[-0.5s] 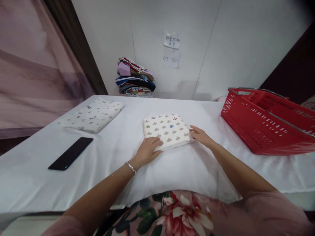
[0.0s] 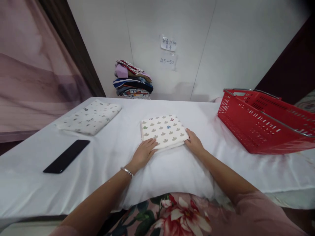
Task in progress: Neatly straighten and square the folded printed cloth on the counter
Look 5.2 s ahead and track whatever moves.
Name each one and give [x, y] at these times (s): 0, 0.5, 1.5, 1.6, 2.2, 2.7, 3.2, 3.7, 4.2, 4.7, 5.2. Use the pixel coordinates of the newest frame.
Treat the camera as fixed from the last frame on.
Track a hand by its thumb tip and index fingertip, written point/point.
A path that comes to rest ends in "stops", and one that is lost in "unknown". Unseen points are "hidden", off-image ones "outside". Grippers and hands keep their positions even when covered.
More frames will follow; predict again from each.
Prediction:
folded white cloth with mouse-head print: [164, 132] [165, 133] [172, 133] [173, 133] [172, 132] [172, 133] [171, 136] [170, 138] [158, 92] [145, 131] [142, 131]
left hand: [156, 150]/[159, 143] [155, 148]/[157, 143] [143, 131]/[143, 128] [145, 130]/[147, 126] [146, 130]/[149, 128] [149, 127]/[151, 127] [153, 125]/[151, 127] [151, 129]/[151, 128] [131, 101]/[135, 91] [131, 153]/[136, 144] [133, 148]/[135, 142]
right hand: [187, 139]/[186, 129] [189, 141]/[186, 132] [160, 145]/[159, 135] [156, 155]/[154, 142] [154, 158]/[152, 143] [153, 157]/[152, 141] unknown

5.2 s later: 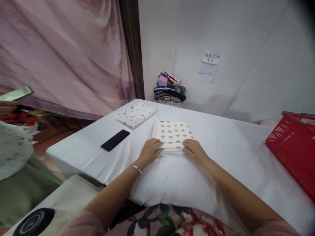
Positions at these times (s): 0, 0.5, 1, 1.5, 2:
right hand: [185, 148]/[181, 145] [180, 148]/[176, 147] [177, 150]/[173, 146] stops

